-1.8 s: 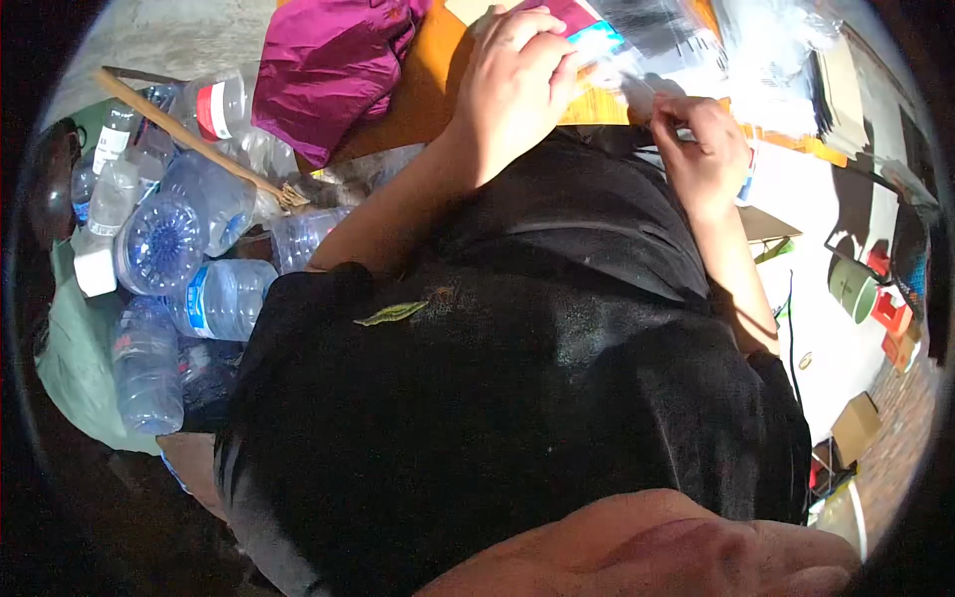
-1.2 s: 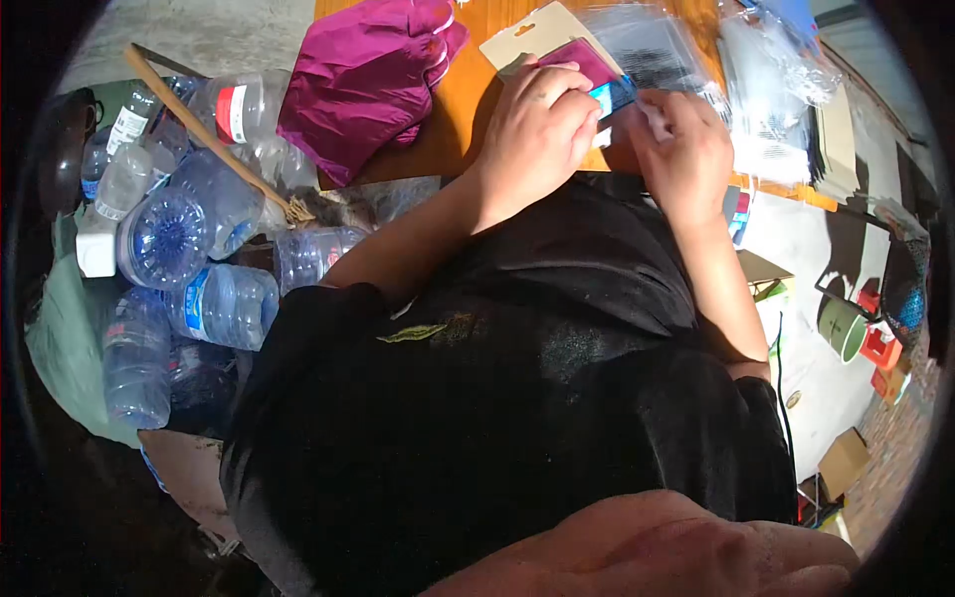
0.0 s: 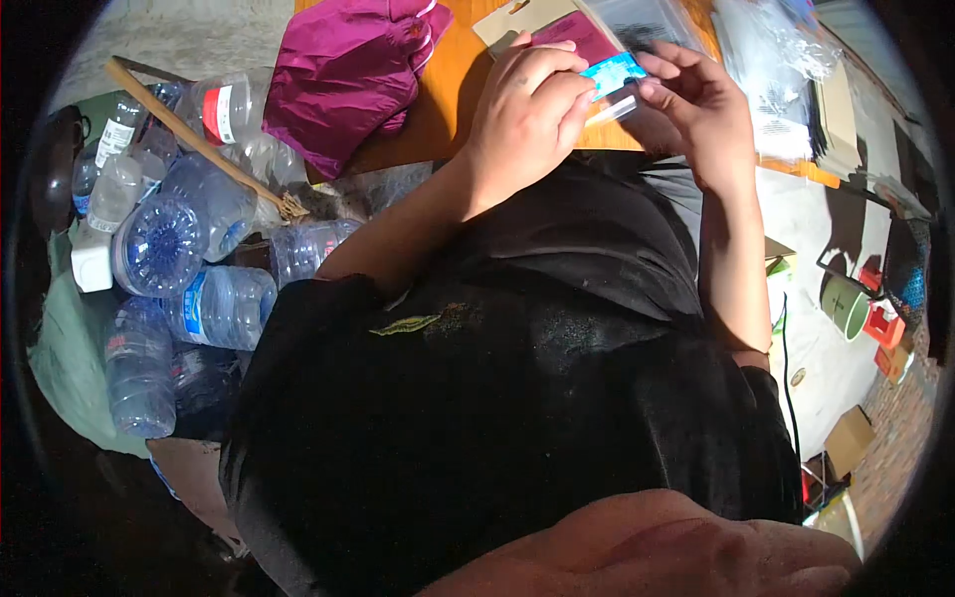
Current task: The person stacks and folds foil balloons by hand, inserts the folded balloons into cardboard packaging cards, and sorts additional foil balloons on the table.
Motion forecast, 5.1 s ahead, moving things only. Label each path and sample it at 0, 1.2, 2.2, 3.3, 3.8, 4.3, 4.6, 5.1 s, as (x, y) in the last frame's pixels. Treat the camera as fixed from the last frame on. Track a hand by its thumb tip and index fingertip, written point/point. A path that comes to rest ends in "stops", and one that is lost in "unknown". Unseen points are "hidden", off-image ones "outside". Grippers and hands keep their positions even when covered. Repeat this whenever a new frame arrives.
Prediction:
clear packet with cardboard card and folded balloons: (570, 48) (654, 132) (668, 152) (668, 193) (656, 203) (766, 265) (748, 209) (744, 175)
left hand: (586, 93)/(586, 84) (652, 58)/(666, 23) (670, 36)/(668, 32) (623, 134)/(643, 117) (666, 130)/(667, 110) (665, 151)/(669, 130) (624, 139)/(628, 125) (580, 135)/(588, 105)
right hand: (648, 77)/(655, 51) (708, 95)/(697, 61) (689, 111)/(684, 78) (739, 157)/(732, 134) (699, 163)/(700, 144) (773, 274)/(771, 254) (744, 241)/(742, 238) (751, 174)/(741, 174)

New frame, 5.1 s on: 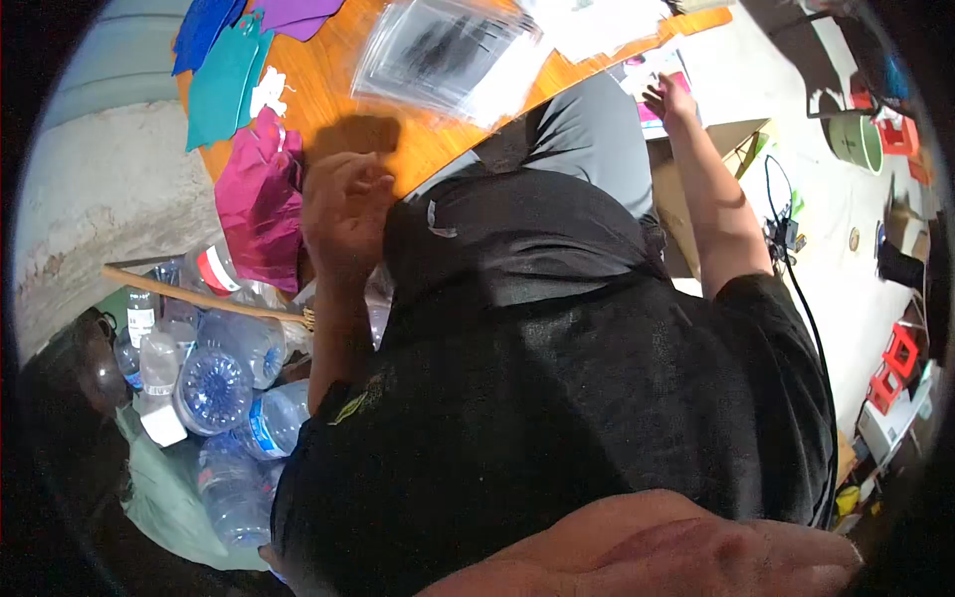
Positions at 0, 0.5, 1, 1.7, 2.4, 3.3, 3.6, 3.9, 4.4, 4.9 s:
magenta foil balloon: (260, 197) (260, 197) (260, 197) (261, 192) (256, 203) (250, 215) (246, 210) (166, 280) (182, 174) (346, 96)
left hand: (381, 178)/(367, 155) (294, 214)/(275, 194) (287, 242)/(273, 234) (247, 232)/(236, 232) (218, 244)/(213, 244) (229, 230)/(230, 226) (219, 249)/(217, 247) (146, 316)/(148, 312) (192, 219)/(181, 197) (243, 93)/(229, 83)
right hand: (660, 72)/(654, 79) (593, 96)/(606, 103) (308, 212)/(301, 199) (297, 223)/(274, 206) (298, 229)/(272, 205) (279, 219)/(243, 203) (290, 216)/(265, 202) (290, 216)/(264, 202) (234, 157)/(240, 134) (397, 53)/(403, 0)

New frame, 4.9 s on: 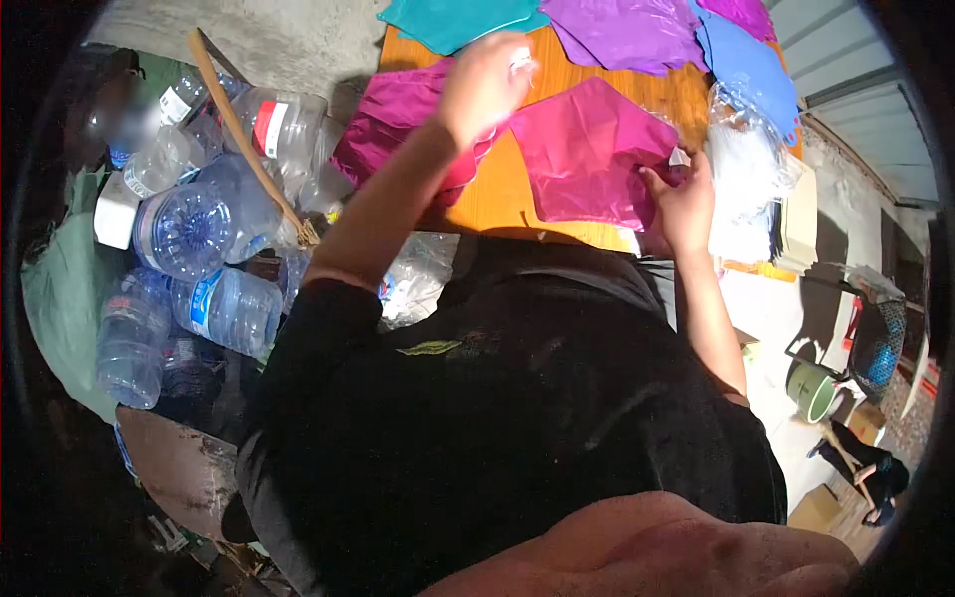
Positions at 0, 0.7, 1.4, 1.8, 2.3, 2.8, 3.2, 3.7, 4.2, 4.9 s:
magenta foil balloon: (589, 154) (552, 170) stops
teal foil balloon: (455, 18) (472, 9) (425, 10) (485, 41) (597, 122) (602, 146) (598, 147) (597, 122) (602, 148) (602, 148)
purple foil balloon: (624, 30) (624, 30) (624, 30) (624, 30) (624, 30) (624, 30) (624, 30) (624, 30) (663, 47) (648, 36)
left hand: (539, 69)/(533, 45) (484, 18)/(479, 5) outside outside (605, 219)/(615, 190) (658, 435)/(667, 367) (618, 441)/(634, 376) (663, 248)/(648, 249) (644, 60)/(639, 49) (640, 38)/(630, 39)
right hand: (647, 171)/(679, 146) (567, 78)/(575, 54) (500, 33)/(500, 17) outside (645, 160)/(667, 139) (661, 172)/(686, 157) (657, 174)/(684, 156) (656, 170)/(696, 149) (658, 152)/(675, 138) (649, 63)/(667, 41)

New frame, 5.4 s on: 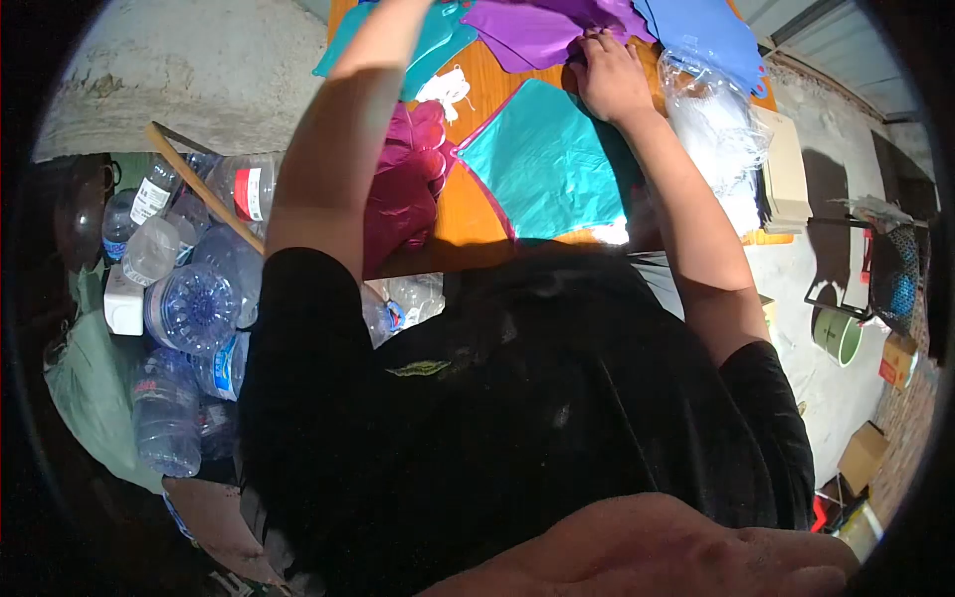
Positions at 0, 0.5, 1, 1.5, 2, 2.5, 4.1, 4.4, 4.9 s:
purple foil balloon: (562, 52) (544, 89) (521, 134) (556, 174) (561, 174) (560, 167) stops
light blue foil balloon: (704, 33) (704, 33) (704, 33) (704, 33) (704, 33) (704, 33) (730, 48) (718, 41) (672, 53)
left hand: outside outside (532, 202)/(542, 191) (545, 241)/(555, 229) (532, 230)/(537, 215) (522, 115)/(518, 96) (691, 27)/(678, 28) (693, 17)/(683, 21) unknown
right hand: (580, 61)/(589, 36) (574, 57)/(587, 32) (594, 135)/(604, 110) (631, 139)/(643, 131) (622, 164)/(643, 138) (625, 166)/(648, 141) (776, 99)/(775, 91) (734, 75)/(729, 62) unknown

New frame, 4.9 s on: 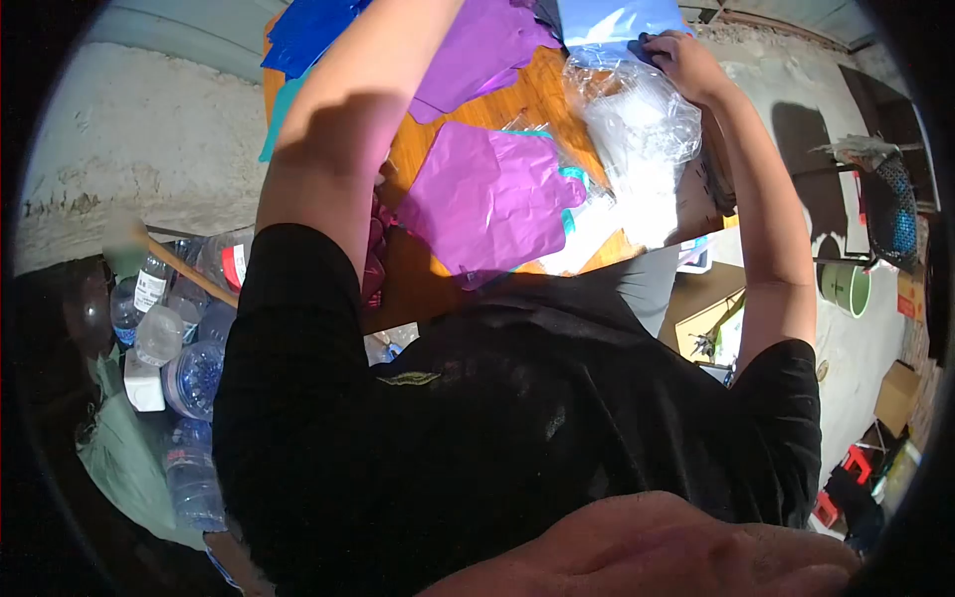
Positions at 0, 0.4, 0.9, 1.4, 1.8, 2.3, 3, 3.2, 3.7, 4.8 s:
light blue foil balloon: (572, 61) (512, 108) (416, 198) (454, 227) (436, 220) (387, 198) stops
dark blue foil balloon: (306, 30) (306, 30) (306, 30) (306, 30) (306, 30) (306, 30) (321, 38) (307, 48) hidden (440, 207)

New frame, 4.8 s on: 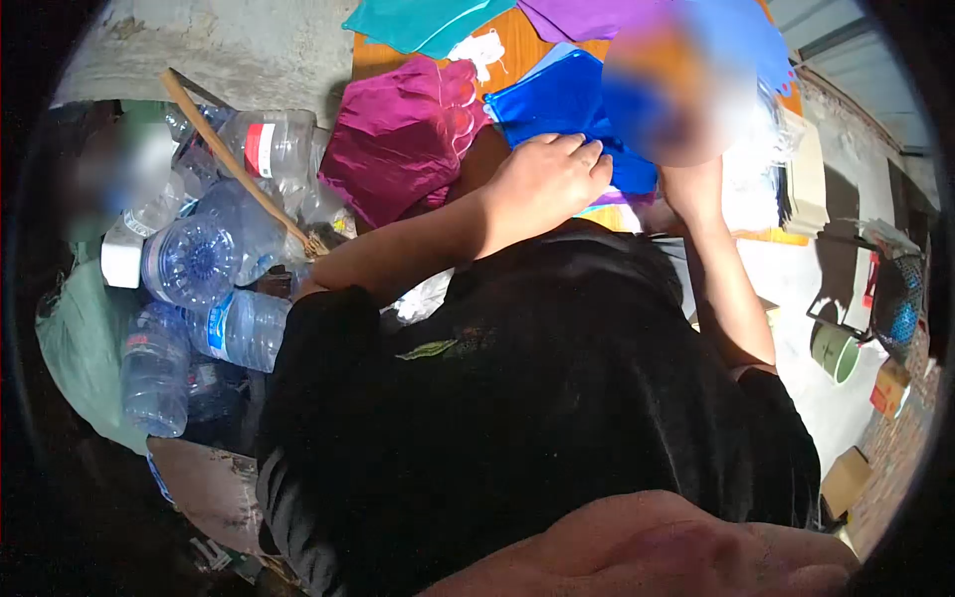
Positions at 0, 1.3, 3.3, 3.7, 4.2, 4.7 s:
dark blue foil balloon: (564, 113) (591, 125) stops
green foil balloon: hidden outside hidden (565, 21) (591, 114) (586, 116)
left hand: (585, 180)/(596, 161) outside unknown
right hand: (641, 129)/(671, 96) (662, 26)/outside unknown

